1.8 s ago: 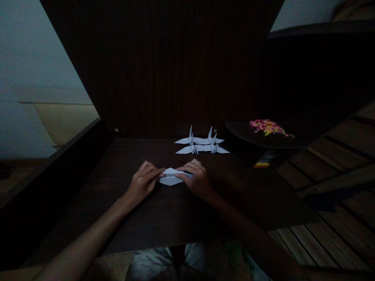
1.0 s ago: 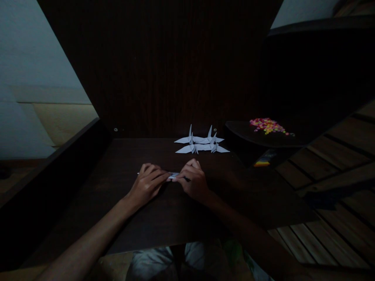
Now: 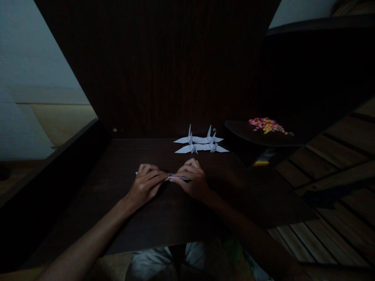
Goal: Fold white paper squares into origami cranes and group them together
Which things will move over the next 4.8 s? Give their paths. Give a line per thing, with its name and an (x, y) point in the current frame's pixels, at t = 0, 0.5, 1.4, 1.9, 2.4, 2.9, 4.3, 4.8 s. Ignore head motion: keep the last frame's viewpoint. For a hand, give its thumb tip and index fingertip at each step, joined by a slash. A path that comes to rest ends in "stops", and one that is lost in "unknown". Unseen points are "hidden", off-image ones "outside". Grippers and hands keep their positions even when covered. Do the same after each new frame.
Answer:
left hand: (164, 181)/(169, 178) (164, 179)/(169, 177) (165, 178)/(168, 174) (160, 173)/(159, 171) (158, 171)/(158, 170) (160, 172)/(161, 165) (168, 174)/(169, 175) (172, 178)/(173, 177)
right hand: (171, 179)/(171, 179) (173, 179)/(173, 178) (174, 178)/(173, 177) (182, 168)/(182, 171) (184, 167)/(184, 170) (181, 169)/(181, 171) (173, 178)/(173, 174) (171, 179)/(177, 178)

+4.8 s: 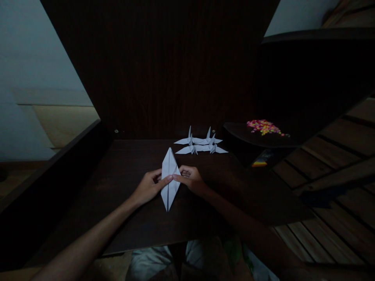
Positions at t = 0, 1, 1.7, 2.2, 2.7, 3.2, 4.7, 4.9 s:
left hand: (173, 178)/(173, 177) (171, 177)/(171, 177) (170, 175)/(173, 177) (171, 178)/(177, 173) (167, 174)/(172, 173) (169, 174)/(172, 180) (169, 175)/(165, 174) (171, 176)/(170, 177)
right hand: (172, 178)/(177, 178) (171, 181)/(176, 180) (172, 177)/(177, 179) (172, 177)/(181, 174) (173, 175)/(179, 167) (175, 172)/(177, 173) (171, 178)/(173, 176) (173, 178)/(173, 178)

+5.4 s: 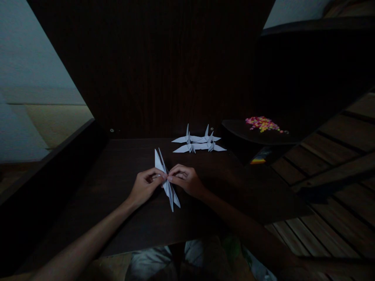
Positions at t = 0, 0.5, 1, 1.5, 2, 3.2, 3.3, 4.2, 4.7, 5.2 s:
white origami paper: (167, 179) (167, 178) (166, 176) (167, 178) (165, 179) (169, 179) (168, 179) (169, 179) (167, 164) (168, 176)
left hand: (167, 176)/(166, 180) (160, 175)/(160, 180) (162, 173)/(159, 168) (167, 175)/(165, 172) (168, 178)/(164, 173) (163, 180)/(166, 170) (164, 180)/(166, 170) (166, 175)/(165, 171) (165, 177)/(168, 164) (167, 178)/(168, 175)
right hand: (169, 179)/(170, 178) (173, 173)/(173, 175) (171, 173)/(176, 169) (170, 177)/(172, 174) (169, 178)/(171, 179) (176, 176)/(173, 173) (176, 178)/(173, 172) (173, 174)/(174, 171) (173, 175)/(171, 168) (172, 175)/(171, 175)

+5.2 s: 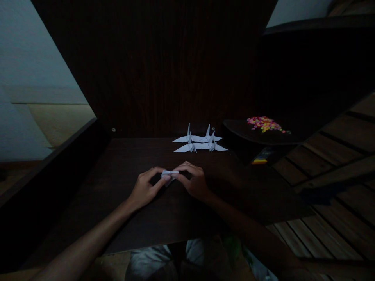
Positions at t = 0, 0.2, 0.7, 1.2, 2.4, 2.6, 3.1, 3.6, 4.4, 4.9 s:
white origami paper: (170, 176) (170, 176) (170, 183) (172, 177) (170, 178) (170, 170) (168, 168) (170, 167) stops
left hand: (169, 178)/(170, 175) (171, 178)/(171, 176) (172, 184)/(170, 186) (172, 180)/(170, 186) (167, 178)/(165, 184) (167, 181)/(168, 175) (169, 177)/(169, 177) (168, 175)/(169, 172) (167, 173)/(163, 161) (168, 175)/(164, 164)
right hand: (174, 175)/(173, 174) (175, 171)/(176, 168) (173, 174)/(176, 177) (175, 168)/(178, 174) (173, 174)/(177, 177) (178, 168)/(178, 173) (173, 172)/(177, 174) (172, 175)/(178, 172) (171, 179)/(177, 173) (173, 175)/(174, 173)

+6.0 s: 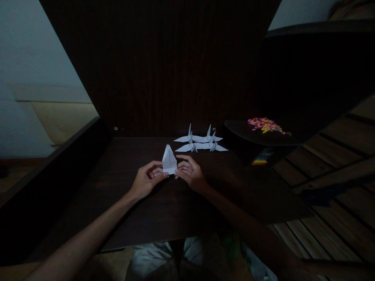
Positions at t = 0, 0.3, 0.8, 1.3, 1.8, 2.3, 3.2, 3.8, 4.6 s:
white origami paper: (169, 161) (170, 166) (170, 169) (171, 171) (170, 170) (170, 171) (170, 169) (166, 165) (171, 177)
left hand: (169, 176)/(166, 168) (167, 174)/(168, 170) (170, 175)/(170, 166) (169, 175)/(162, 153) (169, 174)/(165, 156) (169, 174)/(167, 157) (169, 173)/(167, 169) (167, 169)/(164, 172) (171, 179)/(172, 182)
right hand: (175, 172)/(177, 158) (177, 172)/(173, 170) (173, 174)/(172, 169) (174, 175)/(178, 160) (174, 175)/(173, 158) (172, 177)/(172, 166) (173, 173)/(173, 170) (169, 181)/(172, 178) (173, 173)/(176, 178)

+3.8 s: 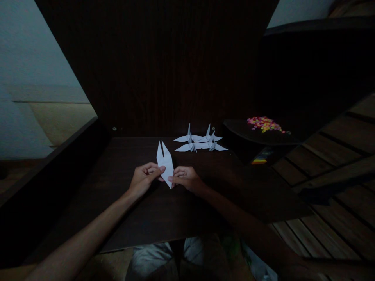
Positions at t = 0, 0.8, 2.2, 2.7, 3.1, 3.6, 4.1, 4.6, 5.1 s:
white origami paper: (165, 165) (170, 177) (164, 193) (164, 188) (165, 189) (165, 189) (164, 187) (163, 183) (163, 181)
left hand: (167, 169)/(164, 172) (170, 179)/(171, 183) (173, 189)/(175, 190) (172, 182)/(173, 180) (173, 183)/(173, 181) (173, 183)/(173, 182) (172, 180)/(170, 181) (170, 178)/(168, 179) (169, 175)/(167, 176)
right hand: (168, 182)/(172, 178) (172, 174)/(175, 178) (175, 182)/(177, 177) (174, 178)/(173, 175) (173, 177)/(180, 170) (171, 178)/(174, 177) (173, 172)/(178, 180) (174, 172)/(176, 177) (177, 169)/(176, 171)

